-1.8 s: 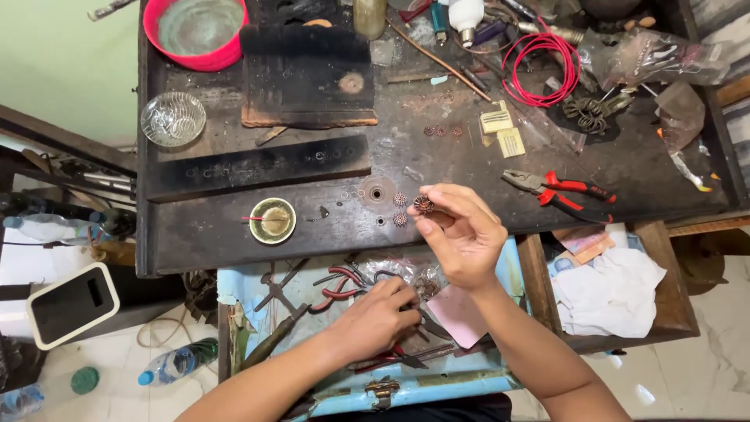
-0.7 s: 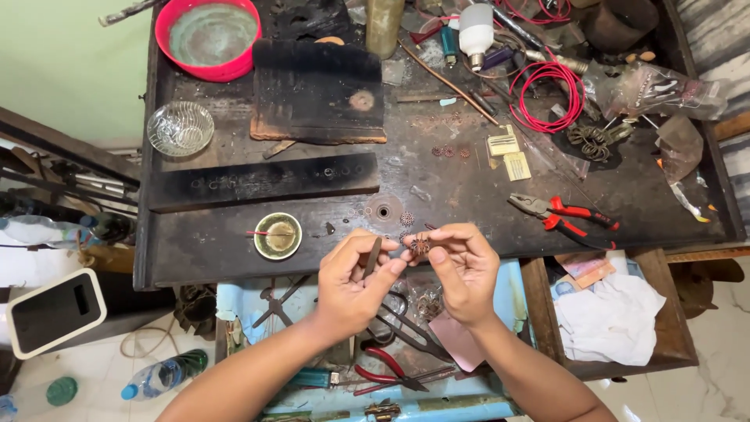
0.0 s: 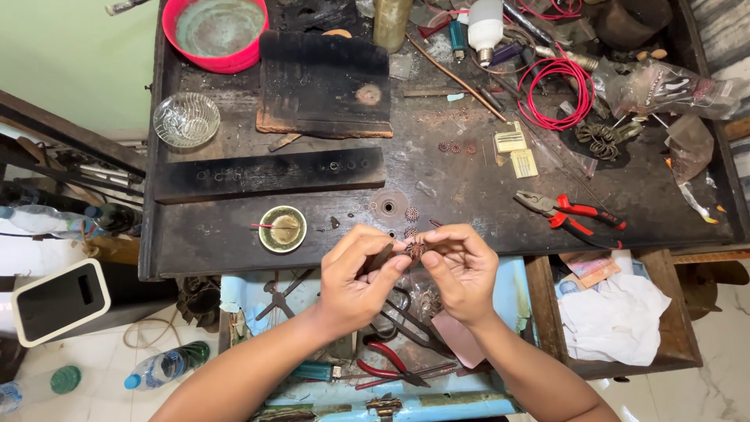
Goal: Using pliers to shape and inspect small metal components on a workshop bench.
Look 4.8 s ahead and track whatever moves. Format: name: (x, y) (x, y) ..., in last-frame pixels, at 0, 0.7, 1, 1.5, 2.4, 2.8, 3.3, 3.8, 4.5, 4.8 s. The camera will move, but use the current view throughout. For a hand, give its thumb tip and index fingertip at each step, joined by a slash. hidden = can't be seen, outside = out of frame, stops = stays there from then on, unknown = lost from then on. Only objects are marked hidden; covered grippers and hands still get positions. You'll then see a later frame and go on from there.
coiled copper wire bead: (416, 250) (428, 231) (431, 236) (429, 240) (427, 232) (432, 229) (429, 234) (432, 240) stops
flat metal tweezers: (380, 258) (409, 246) (409, 250) (408, 252) (400, 241) (407, 237) (412, 244) stops
left hand: (404, 254)/(403, 246) (404, 260)/(416, 227) (407, 262)/(419, 233) (406, 263)/(419, 237) (391, 252)/(406, 227) (398, 251)/(410, 218) (406, 262)/(416, 229) (410, 266)/(420, 240) (408, 256)/(425, 240) (404, 255)/(423, 233)
right hand: (424, 251)/(427, 240) (429, 245)/(439, 226) (430, 247)/(440, 232) (430, 248)/(438, 235) (429, 245)/(436, 226) (434, 240)/(441, 219) (435, 245)/(446, 236) (434, 247)/(444, 248) (435, 244)/(444, 249) (439, 244)/(445, 234)

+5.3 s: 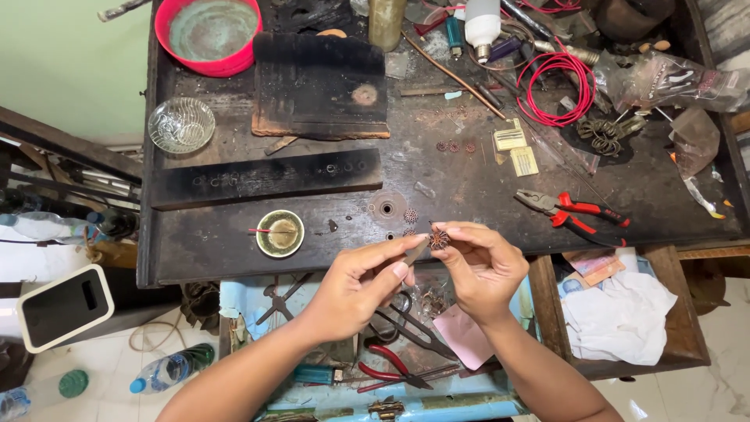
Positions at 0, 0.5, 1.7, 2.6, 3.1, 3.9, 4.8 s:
coiled copper wire bead: (438, 239) (440, 245) (439, 254) (434, 256) (435, 246) stops
left hand: (403, 268)/(422, 241) (409, 273)/(423, 248) (403, 276)/(425, 254) (393, 274)/(421, 258) (394, 268)/(415, 242) (403, 275)/(420, 241) (406, 274)/(422, 242)
right hand: (437, 246)/(448, 234) (443, 245)/(451, 250) (450, 247)/(451, 261) (434, 252)/(441, 260) (435, 259)/(446, 242) (426, 259)/(445, 255) (425, 261)/(442, 260)

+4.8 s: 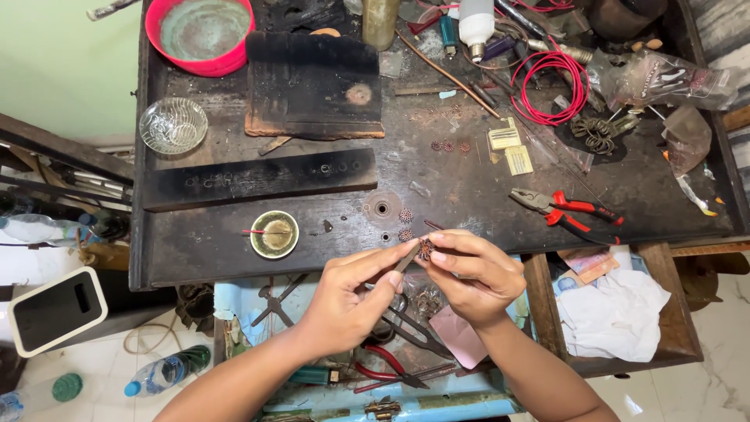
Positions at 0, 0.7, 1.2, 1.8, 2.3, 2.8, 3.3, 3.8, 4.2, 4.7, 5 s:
left hand: (400, 274)/(416, 242) (396, 270)/(414, 239) (395, 268)/(408, 229) (400, 274)/(411, 241) (400, 275)/(411, 246) (402, 273)/(414, 247) (394, 261)/(416, 243) (397, 263)/(418, 235) (398, 261)/(420, 238) (396, 267)/(421, 249) (393, 267)/(419, 249)
right hand: (420, 261)/(437, 260) (419, 251)/(434, 245) (430, 253)/(443, 247) (424, 254)/(439, 253) (426, 255)/(440, 254) (434, 253)/(441, 259) (425, 252)/(437, 252) (428, 254)/(441, 239) (428, 255)/(439, 246) (427, 252)/(434, 258) (429, 249)/(433, 258)

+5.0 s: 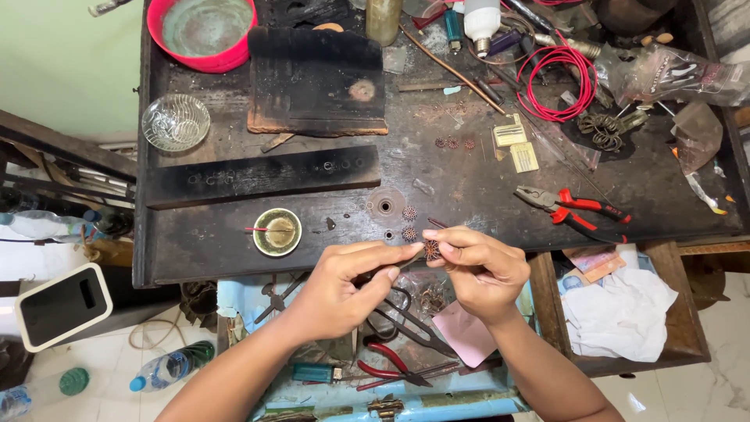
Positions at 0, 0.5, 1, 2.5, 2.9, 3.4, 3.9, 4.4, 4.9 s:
coiled copper wire bead: (431, 250) (431, 244) (422, 251) (415, 249) (430, 232) (426, 239) stops
flat metal tweezers: (407, 263) (403, 248) (386, 256) (380, 254) (411, 260) stops
left hand: (396, 267)/(422, 249) (390, 262)/(412, 236) (406, 267)/(408, 244) (393, 262)/(399, 244) (404, 280)/(416, 250) (407, 279)/(415, 259) (409, 283)/(411, 272) stops
right hand: (433, 249)/(436, 258) (430, 252)/(440, 244) (421, 261)/(436, 251) (413, 263)/(440, 243) (431, 245)/(446, 238) (429, 249)/(445, 244) (429, 251)/(439, 249) stops

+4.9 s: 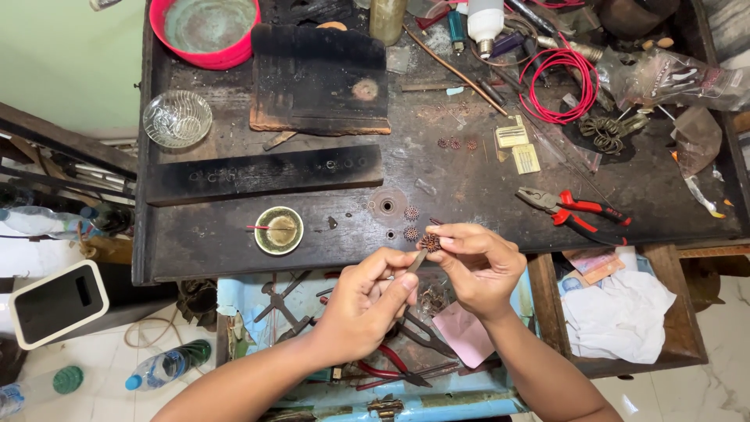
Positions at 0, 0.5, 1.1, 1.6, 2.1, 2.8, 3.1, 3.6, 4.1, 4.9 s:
flat metal tweezers: (416, 261) (402, 249) (398, 246) (403, 247) (411, 252) (414, 257) (413, 257) (403, 245) (408, 246) (411, 248)
left hand: (412, 281)/(415, 273) (402, 268)/(408, 244) (396, 258)/(405, 237) (396, 261)/(409, 242) (404, 268)/(418, 238) (408, 270)/(422, 241) (406, 269)/(420, 243) (396, 262)/(410, 235) (400, 264)/(413, 232) (408, 271)/(418, 235)
right hand: (430, 251)/(442, 249) (438, 247)/(444, 232) (439, 252)/(447, 236) (434, 252)/(441, 237) (431, 251)/(436, 234) (430, 253)/(438, 240) (430, 253)/(437, 240) (437, 248)/(443, 232) (433, 254)/(442, 234) (431, 252)/(448, 240)

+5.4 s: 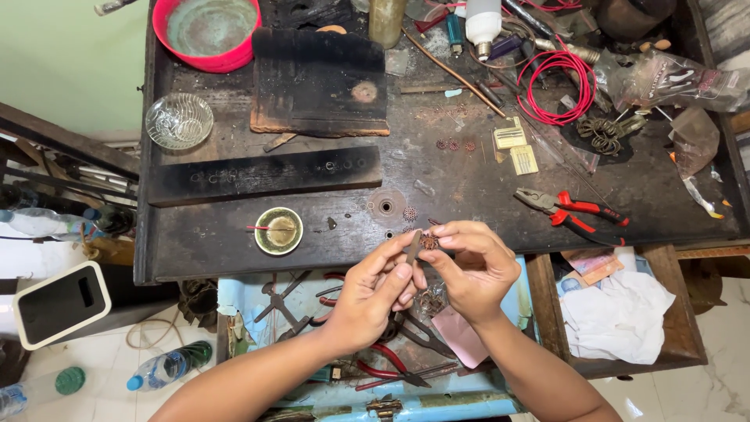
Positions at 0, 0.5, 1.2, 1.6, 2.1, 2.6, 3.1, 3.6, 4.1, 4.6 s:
coiled copper wire bead: (429, 240) (433, 245) (435, 251) (436, 247) (438, 246) (440, 251) (441, 254) (440, 257) stops
flat metal tweezers: (412, 249) (416, 252) (411, 258) (408, 253) (414, 256) (415, 260) (416, 263) (413, 267) (408, 269) (405, 269)
left hand: (408, 271)/(417, 234) (409, 274)/(419, 243) (400, 265)/(421, 246) (397, 264)/(419, 241) (406, 271)/(429, 242) (406, 274)/(427, 247) (407, 278)/(425, 252) (402, 279)/(425, 256) (394, 279)/(420, 264) (391, 277)/(419, 264)
right hand: (425, 251)/(443, 244) (432, 249)/(444, 246) (430, 255)/(446, 255) (430, 253)/(446, 245) (435, 252)/(450, 250) (434, 257)/(451, 256) (444, 253)/(456, 256) (446, 251)/(455, 259) (434, 260)/(445, 262) (430, 258)/(441, 260)

